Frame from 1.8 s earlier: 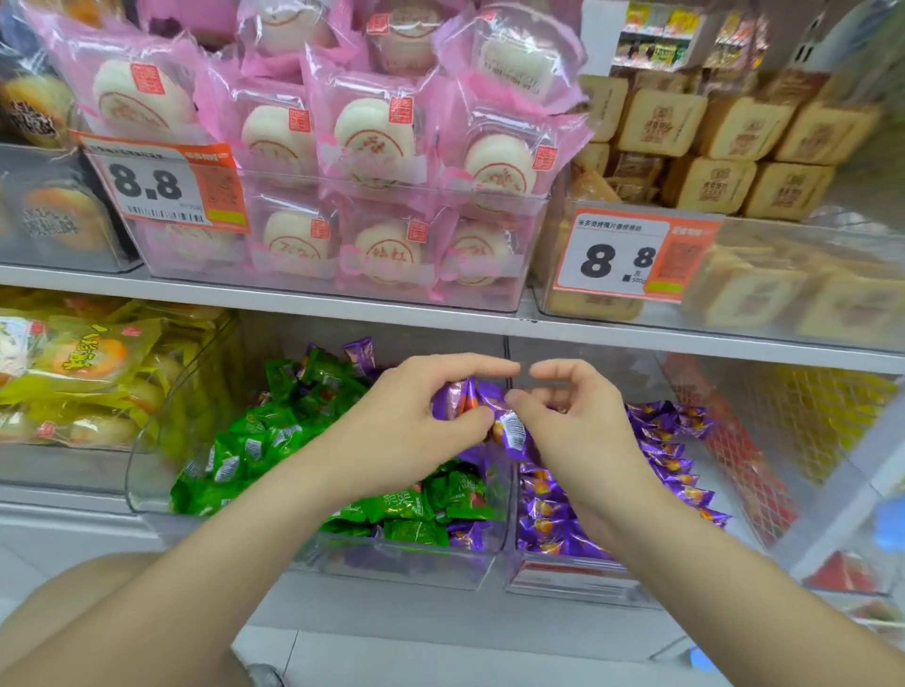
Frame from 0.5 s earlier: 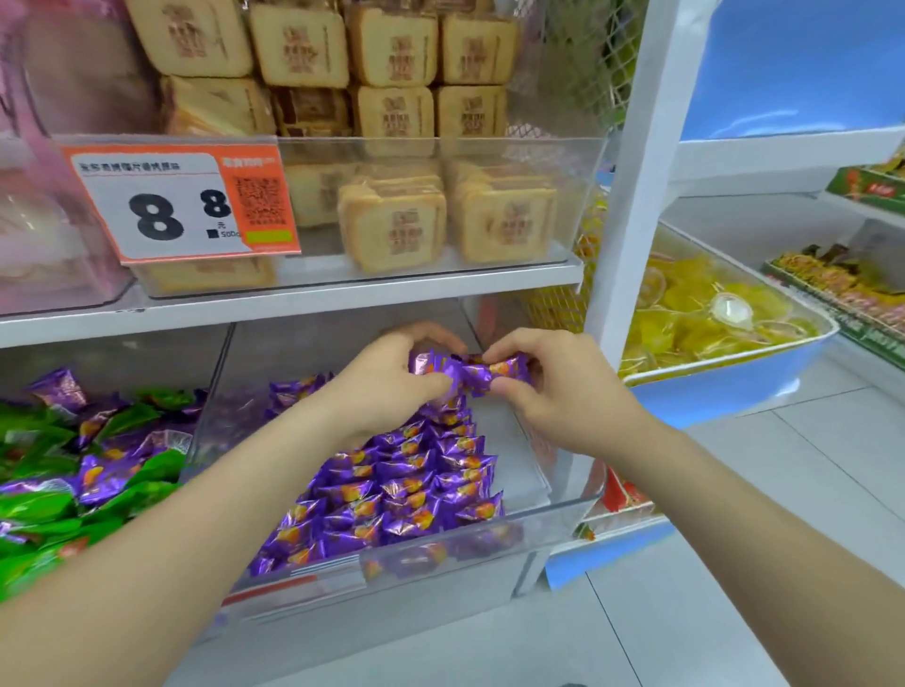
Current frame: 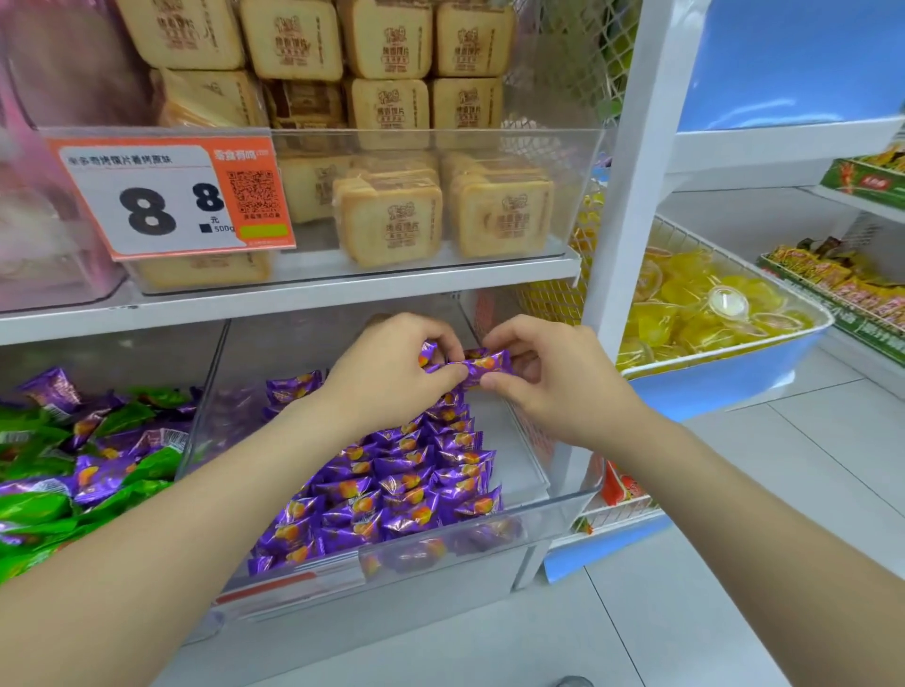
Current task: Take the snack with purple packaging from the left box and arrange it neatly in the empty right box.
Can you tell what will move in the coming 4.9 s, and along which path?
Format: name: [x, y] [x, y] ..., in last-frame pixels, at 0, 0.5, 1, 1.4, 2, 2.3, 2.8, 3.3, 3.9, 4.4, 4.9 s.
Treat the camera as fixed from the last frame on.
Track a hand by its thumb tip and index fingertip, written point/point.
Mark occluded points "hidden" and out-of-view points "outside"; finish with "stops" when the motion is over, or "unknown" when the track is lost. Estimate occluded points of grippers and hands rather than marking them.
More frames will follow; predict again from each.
purple snack packet: [485, 365] [489, 367] [481, 379] hidden hidden hidden [493, 391] [493, 391] [493, 391] hidden hidden
purple snack packet: [430, 354] [429, 353] [428, 351] [427, 350] [467, 387] [476, 406] [446, 369] hidden hidden hidden hidden
purple snack packet: hidden hidden hidden hidden hidden [405, 388] hidden hidden [460, 354] [487, 377] [490, 375]
left hand: [468, 366]/[458, 370] [477, 366]/[476, 370] [467, 370]/[467, 367] [481, 343]/[474, 354] [443, 379]/[445, 371] [463, 405]/[458, 377] [453, 368]/[452, 365] [478, 385]/[479, 384] [481, 362]/[476, 340] [486, 404]/[474, 339] [476, 386]/[503, 381]
right hand: [479, 376]/[486, 351] [541, 331]/[525, 323] [534, 339]/[517, 337] [479, 386]/[498, 362] [485, 395]/[455, 364] [478, 396]/[480, 386] [542, 341]/[529, 346] [548, 337]/[537, 345] [538, 343]/[526, 347] [501, 368]/[499, 368] [499, 392]/[504, 372]

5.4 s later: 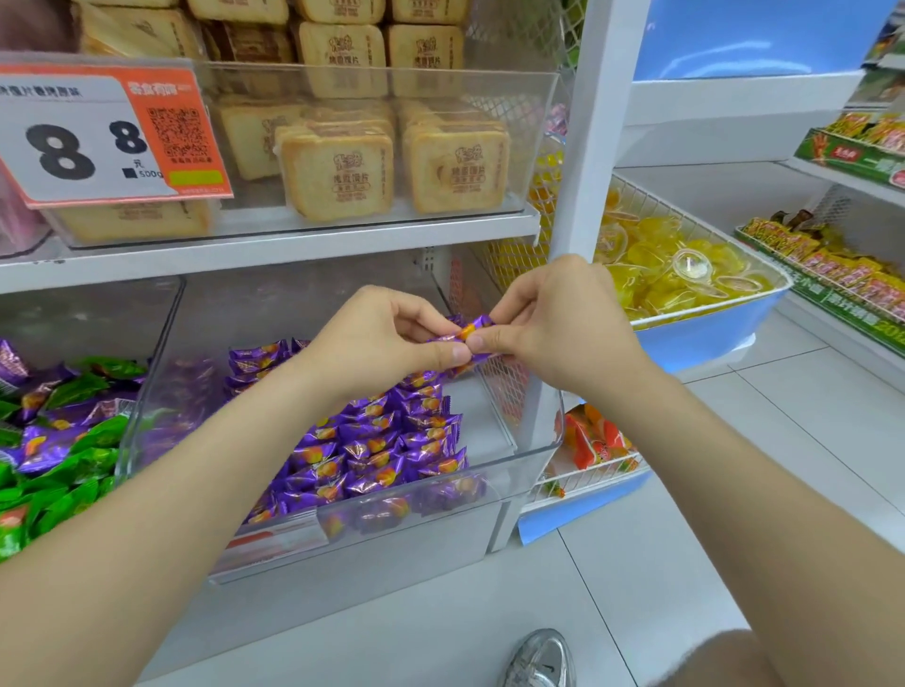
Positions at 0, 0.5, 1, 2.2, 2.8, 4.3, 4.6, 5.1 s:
purple snack packet: [468, 337] [472, 354] [462, 365] hidden hidden hidden hidden hidden
purple snack packet: hidden hidden hidden hidden hidden [8, 344] [7, 385] [64, 388]
left hand: [466, 355]/[458, 341] [473, 364]/[462, 348] [455, 369]/[448, 358] [6, 514]/[22, 460] outside outside [2, 372]/[39, 367] [22, 368]/[43, 354]
right hand: [461, 339]/[497, 331] [512, 304]/[504, 315] [507, 314]/[498, 324] [43, 483]/[50, 435] outside/[31, 341] outside/[41, 367] outside/[0, 384] [5, 433]/[69, 360]

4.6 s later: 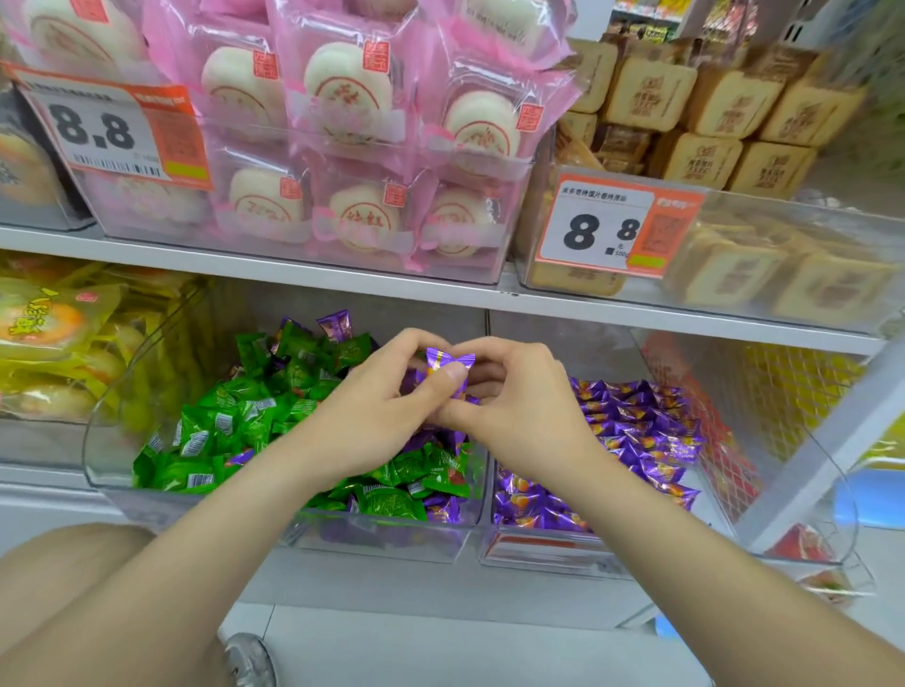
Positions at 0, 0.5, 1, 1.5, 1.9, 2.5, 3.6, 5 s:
purple snack packet: [448, 371] [496, 387] [598, 392] [730, 430] [701, 437] [686, 440] hidden hidden
purple snack packet: [404, 357] [450, 377] [558, 399] [686, 409] [648, 445] [645, 473] [722, 451] [699, 463]
left hand: [463, 364]/[458, 362] [473, 365]/[478, 357] [587, 406]/[607, 360] [728, 426]/[718, 421] [685, 451]/[656, 432] [679, 475]/[644, 460] [728, 468]/[713, 462] [650, 461]/[650, 482]
right hand: [426, 412]/[437, 368] [481, 413]/[491, 366] [623, 412]/[602, 384] [743, 438]/[738, 431] [730, 431]/[714, 422] [713, 449]/[711, 447] [734, 458]/[728, 445] [723, 453]/[718, 449]

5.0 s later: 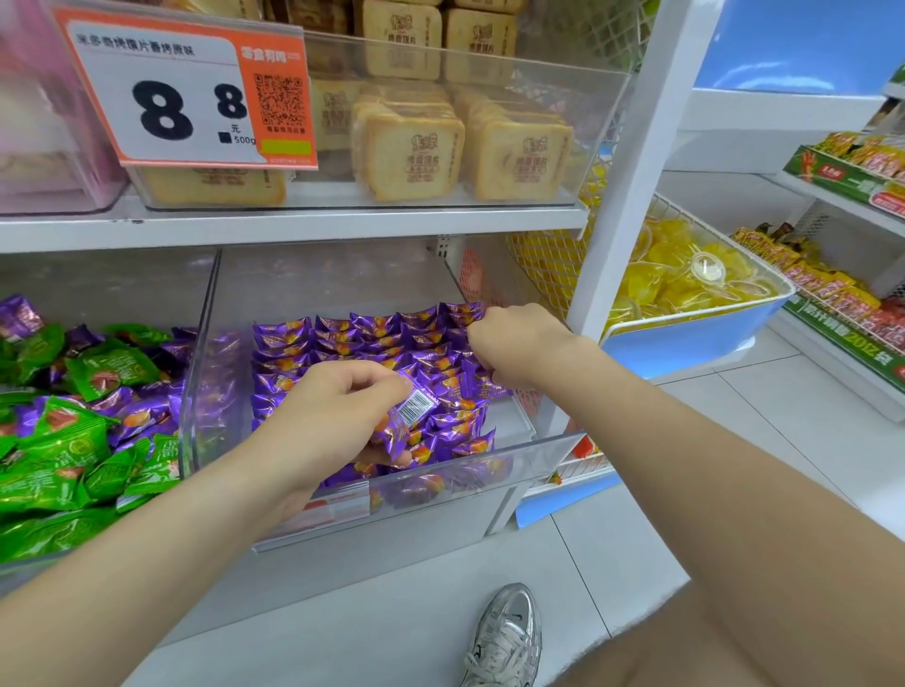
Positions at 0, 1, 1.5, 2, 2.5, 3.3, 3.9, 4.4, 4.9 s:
purple snack packet: [412, 407] [485, 364] [522, 387] [508, 395] hidden hidden hidden hidden hidden
purple snack packet: [392, 441] hidden hidden hidden [518, 361] [533, 391] [518, 403] [518, 410] hidden
left hand: [405, 385]/[411, 406] [482, 351]/[479, 352] [511, 385]/[508, 391] [503, 394]/[492, 391] [485, 368]/[509, 331] [520, 403]/[523, 383] [497, 403]/[507, 390] [498, 373]/[503, 366] [117, 371]/[91, 414]
right hand: [504, 355]/[495, 352] [532, 315]/[531, 347] [574, 312]/[570, 333] [572, 317]/[562, 333] [520, 389]/[513, 351] [555, 317]/[548, 325] [553, 316]/[545, 324] [533, 337]/[518, 342] [220, 430]/[208, 429]

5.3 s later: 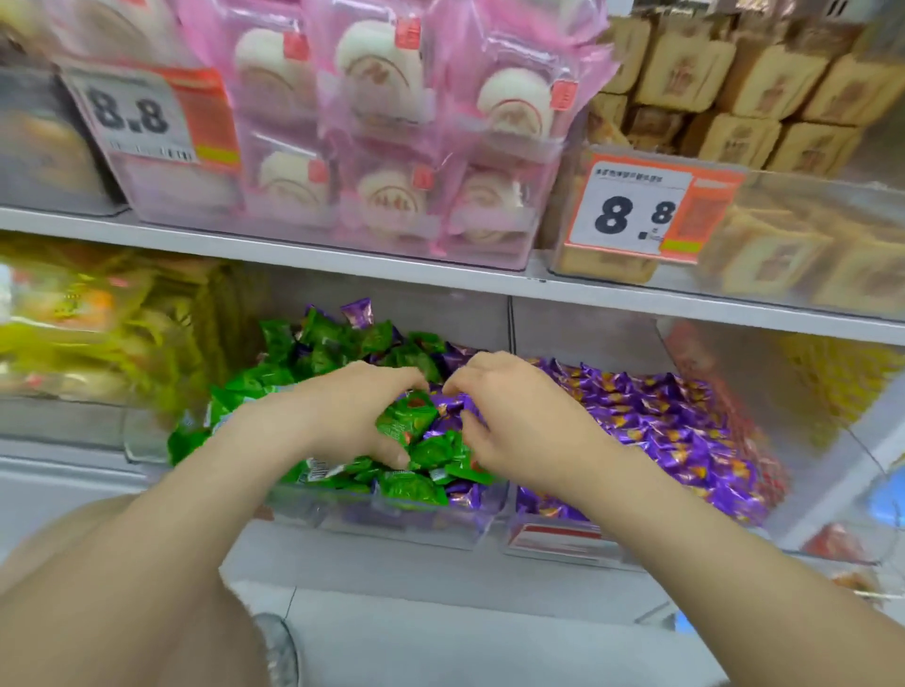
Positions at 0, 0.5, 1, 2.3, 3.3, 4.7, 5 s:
purple snack packet: hidden hidden [404, 415] [539, 378] [778, 502] [866, 534] hidden
purple snack packet: hidden hidden hidden [490, 365] hidden [840, 467] [841, 490]
purple snack packet: hidden hidden hidden hidden hidden [792, 453] [782, 472]
left hand: [409, 466]/[431, 385] [339, 367]/[328, 314] [377, 445]/[401, 399] [494, 409]/[529, 368] [787, 497]/[764, 488] [842, 515]/[829, 459] [849, 498]/[812, 485]
right hand: [474, 413]/[452, 399] [428, 396]/[446, 386] [403, 443]/[424, 418] [565, 375]/[548, 386] [837, 422]/[832, 434] [848, 446]/[841, 444] [854, 436]/[848, 469]

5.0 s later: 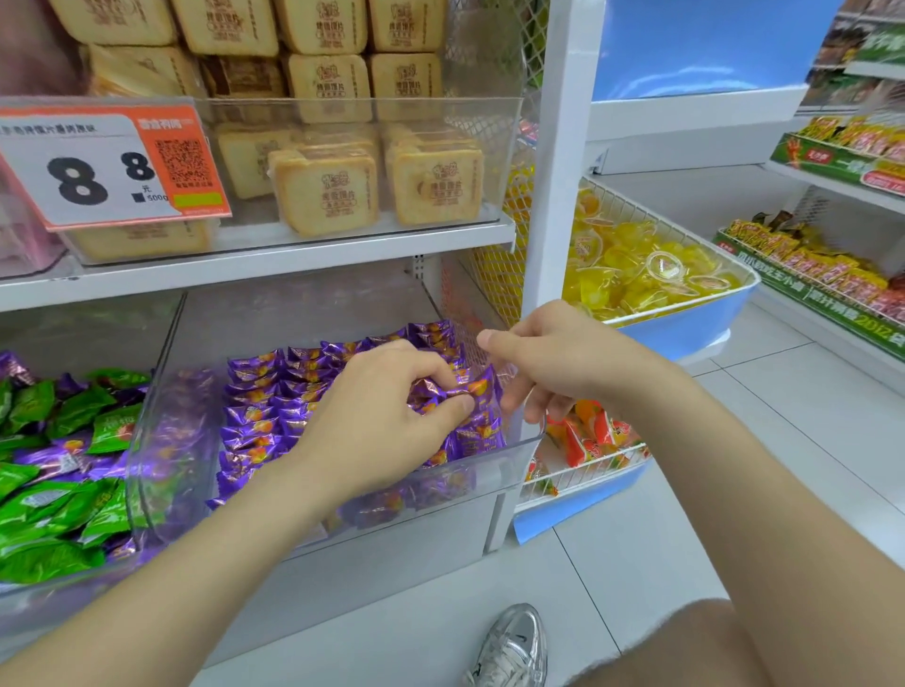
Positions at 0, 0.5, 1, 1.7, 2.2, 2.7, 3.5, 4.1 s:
purple snack packet: [474, 390] [494, 430] [489, 432] hidden hidden hidden hidden hidden
purple snack packet: [426, 392] hidden hidden [498, 378] [504, 368] [496, 424] [494, 433] [494, 434]
purple snack packet: hidden hidden hidden [443, 377] [483, 435] [474, 440] hidden hidden
left hand: [475, 395]/[457, 394] [496, 430]/[479, 434] [485, 439]/[482, 435] [460, 387]/[465, 368] [471, 445]/[469, 454] [463, 448]/[450, 445] [480, 436]/[475, 436] [488, 455]/[472, 453]
right hand: [481, 337]/[497, 366] [508, 327]/[508, 344] [510, 332]/[504, 345] [490, 384]/[489, 359] [517, 369]/[506, 359] [506, 419]/[488, 411] [498, 338]/[486, 338] [500, 337]/[488, 340]

